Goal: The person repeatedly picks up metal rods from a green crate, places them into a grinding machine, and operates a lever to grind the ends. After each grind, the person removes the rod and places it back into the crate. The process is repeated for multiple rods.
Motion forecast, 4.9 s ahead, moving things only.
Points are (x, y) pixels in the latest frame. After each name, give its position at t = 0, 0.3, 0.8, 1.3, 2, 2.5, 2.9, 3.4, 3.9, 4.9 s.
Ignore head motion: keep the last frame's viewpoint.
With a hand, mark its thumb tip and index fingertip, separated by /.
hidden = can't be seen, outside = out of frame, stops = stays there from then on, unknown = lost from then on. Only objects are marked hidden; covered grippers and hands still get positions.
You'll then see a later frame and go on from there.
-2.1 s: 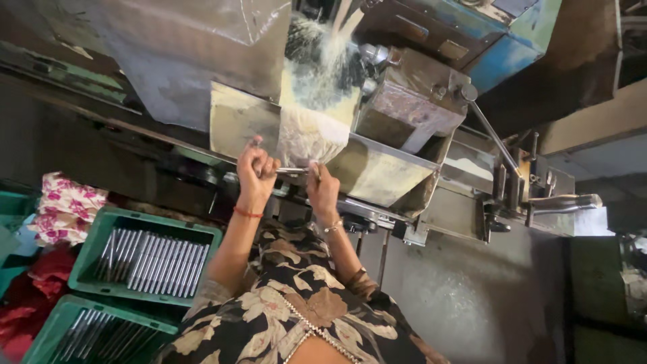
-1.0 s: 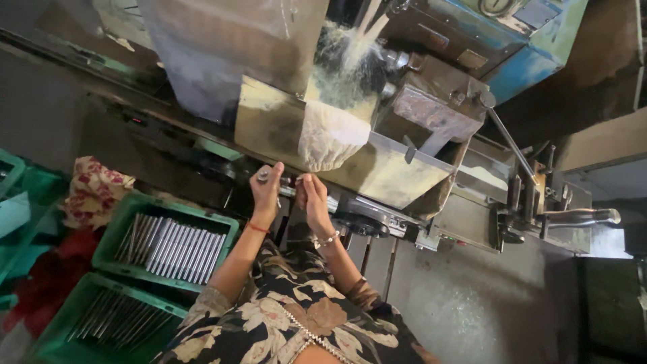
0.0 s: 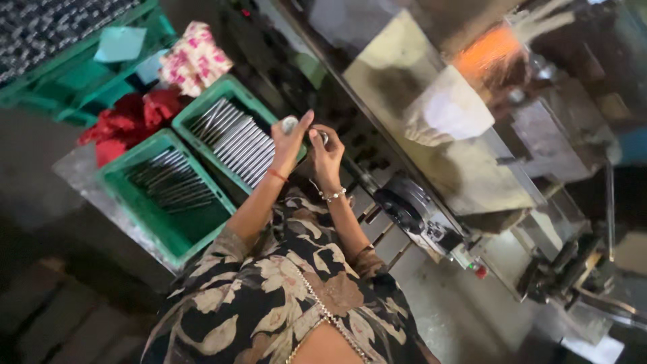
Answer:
steel rod: (289, 126) (287, 153) hidden hidden hidden hidden hidden hidden hidden hidden
steel rod: hidden hidden hidden (198, 218) (289, 144) (335, 154) (334, 147) (321, 168) (344, 166) (387, 158)
metal ring clamp with screw: (291, 124) (312, 111) (357, 168) (369, 186) (339, 148) (341, 151) (339, 143) (345, 151) (349, 164) (394, 156)
left hand: (307, 115)/(296, 133) (302, 146)/(295, 156) (210, 147)/(209, 149) (219, 210)/(220, 195) (296, 142)/(300, 137) (348, 158)/(346, 144) (355, 153)/(346, 145) (357, 160)/(352, 159) (363, 179)/(357, 169) (405, 170)/(400, 166)
right hand: (315, 134)/(315, 132) (335, 126)/(334, 123) (376, 175)/(376, 172) (384, 201)/(385, 196) (361, 167)/(360, 160) (370, 168)/(362, 163) (371, 164)/(357, 174) (354, 175)/(366, 174) (357, 189)/(374, 192) (366, 193)/(364, 206)

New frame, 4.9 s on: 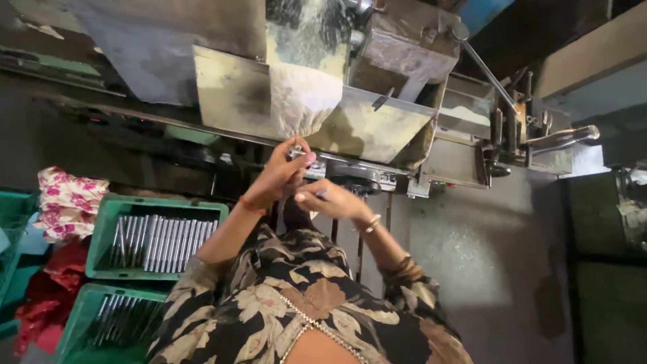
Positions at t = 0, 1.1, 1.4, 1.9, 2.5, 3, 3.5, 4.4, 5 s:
long steel machine lever: (489, 75) (489, 75) (489, 75) (489, 75) (489, 75) (478, 84) (469, 98) (473, 91) (479, 80)
steel rod: (292, 158) (282, 211) (239, 230) (266, 200) (307, 154) (324, 33) (305, 30) outside outside
steel rod: hidden hidden hidden hidden outside outside (305, 4) outside outside
metal ring clamp with screw: (296, 153) (287, 209) (265, 209) (269, 195) (311, 150) (308, 8) (299, 2) outside outside
metal ring clamp with screw: hidden hidden hidden hidden hidden outside (270, 12) (257, 11) (258, 1)
left hand: (314, 158)/(308, 156) (297, 229)/(296, 219) (281, 217)/(277, 214) (290, 192)/(286, 190) (330, 158)/(322, 158) (317, 6)/(304, 8) (294, 13)/(282, 12) outside outside
right hand: (295, 200)/(304, 210) (286, 264)/(311, 254) (284, 254)/(300, 256) (296, 220)/(311, 219) (327, 189)/(333, 195) (505, 98)/(511, 109) (500, 127)/(494, 145) (499, 132)/(492, 142) (482, 168)/(482, 171)

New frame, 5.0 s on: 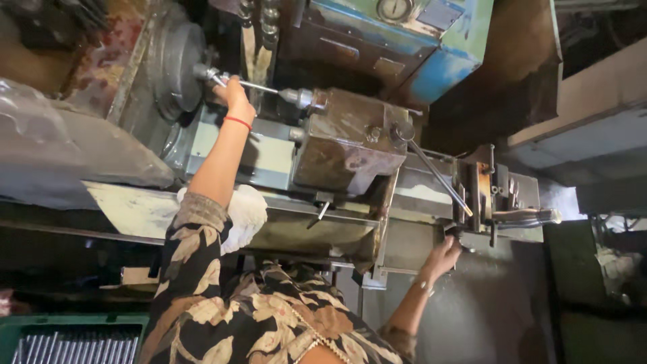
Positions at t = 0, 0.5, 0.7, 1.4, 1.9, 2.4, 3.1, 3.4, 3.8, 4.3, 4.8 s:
steel rod: (224, 84) (142, 209) (99, 267) outside outside outside hidden hidden hidden hidden hidden
steel rod: hidden hidden hidden hidden hidden hidden hidden outside outside (173, 290) (190, 309)
metal ring clamp with screw: (211, 74) (172, 176) (137, 231) (107, 296) (95, 332) (102, 278) (247, 269) (255, 272) (223, 290) (170, 290) (196, 302)
left hand: (231, 60)/(217, 65) (194, 175)/(190, 197) (158, 216)/(163, 220) (127, 264)/(132, 286) (104, 297)/(114, 318) (149, 289)/(148, 291) outside outside outside (184, 290)/(175, 272) (203, 311)/(190, 294)
right hand: (452, 235)/(454, 235) (373, 276)/(368, 283) (372, 266)/(368, 270) (153, 263)/(153, 277) (129, 290)/(124, 294) (145, 260)/(142, 256) (279, 263)/(277, 260) (283, 269)/(282, 264) (250, 283)/(252, 273) (204, 286)/(201, 278) (225, 268)/(231, 286)

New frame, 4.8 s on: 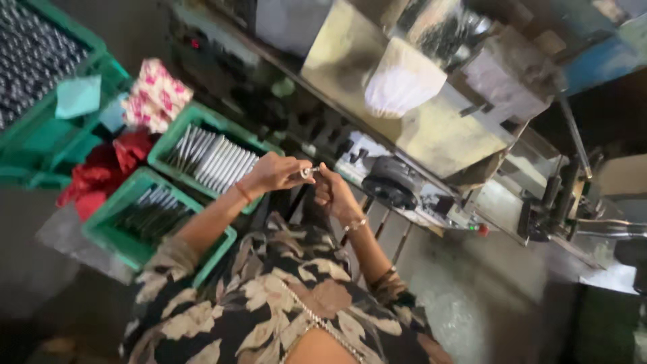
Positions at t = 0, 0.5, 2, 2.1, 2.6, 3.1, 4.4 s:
long steel machine lever: (575, 136) (575, 136) (575, 136) (575, 136) (575, 136) (575, 136) (541, 156)
steel rod: (302, 173) (303, 157) (333, 169) (331, 171) (292, 207) (301, 125) (406, 59)
metal ring clamp with screw: (306, 172) (308, 150) (338, 167) (335, 168) (314, 177) (310, 126) hidden
left hand: (310, 181)/(309, 161) (323, 154)/(317, 154) (350, 173)/(343, 173) (351, 175)/(344, 175) (316, 171)/(308, 176) (321, 135)/(311, 124) (422, 12)/(412, 17)
right hand: (326, 164)/(325, 180) (333, 167)/(339, 165) (350, 189)/(351, 208) (351, 193)/(346, 211) (340, 192)/(353, 208) (432, 163)/(439, 179) (571, 186)/(559, 197)

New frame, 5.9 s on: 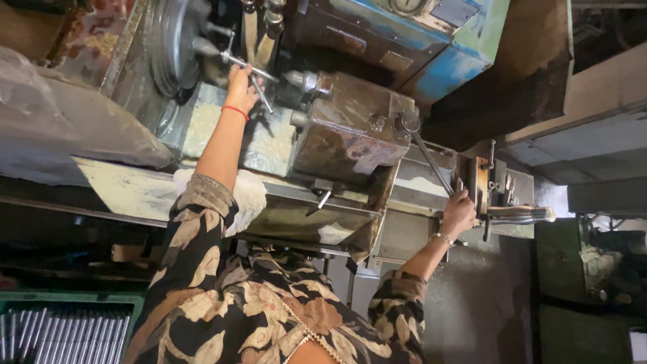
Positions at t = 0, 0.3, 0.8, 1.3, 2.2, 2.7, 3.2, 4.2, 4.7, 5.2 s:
steel rod: (252, 69) (258, 77) (257, 75) (256, 89) (243, 74) (242, 75) (249, 64) (107, 264) (68, 298) (58, 308)
steel rod: (260, 94) (269, 98) (267, 71) (264, 88) (255, 64) (252, 66) (253, 59) (253, 59) hidden hidden
metal ring clamp with screw: (227, 57) (236, 57) (229, 60) (224, 72) (213, 65) (211, 64) (217, 45) (108, 259) (64, 297) (51, 312)
metal ring clamp with screw: hidden hidden (244, 56) (243, 69) (228, 55) (226, 56) (228, 51) (233, 39) hidden hidden
left hand: (253, 56)/(248, 53) (265, 51)/(257, 51) (260, 51)/(247, 46) (256, 61)/(247, 61) (246, 45)/(226, 40) (240, 42)/(222, 40) (237, 22)/(230, 34) (128, 248)/(117, 260) (79, 270)/(87, 294) (64, 280)/(73, 304)
right hand: (466, 186)/(461, 196) (476, 178)/(470, 188) (475, 180)/(470, 187) (477, 179)/(471, 189) (466, 189)/(460, 197) (468, 193)/(462, 198) (415, 251)/(410, 254) (227, 232)/(228, 233) (103, 264)/(106, 275) (73, 291)/(69, 279)

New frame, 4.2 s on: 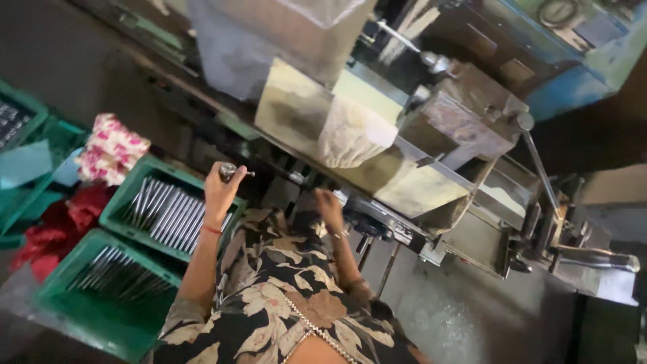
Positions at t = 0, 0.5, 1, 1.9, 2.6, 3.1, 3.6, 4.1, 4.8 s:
steel rod: (226, 173) (195, 187) (185, 193) (163, 200) hidden hidden hidden hidden hidden
steel rod: hidden hidden hidden hidden (171, 290) (188, 233) (276, 199) (277, 199) (270, 235)
metal ring clamp with screw: (228, 170) (195, 184) (183, 192) (252, 175) (307, 213) (283, 204) (282, 196) (282, 194) (286, 205)
left hand: (245, 167)/(233, 173) (210, 169)/(207, 190) (198, 172)/(195, 193) (172, 201)/(170, 187) (185, 272)/(183, 264) (197, 227)/(194, 222) (289, 204)/(284, 188) (297, 205)/(289, 197) (301, 205)/(294, 209)
right hand: (314, 186)/(312, 188) (231, 168)/(227, 180) (208, 180)/(205, 171) (279, 183)/(277, 178) (326, 224)/(326, 219) (304, 215)/(304, 209) (304, 211)/(303, 204) (320, 204)/(309, 211) (305, 225)/(313, 218)

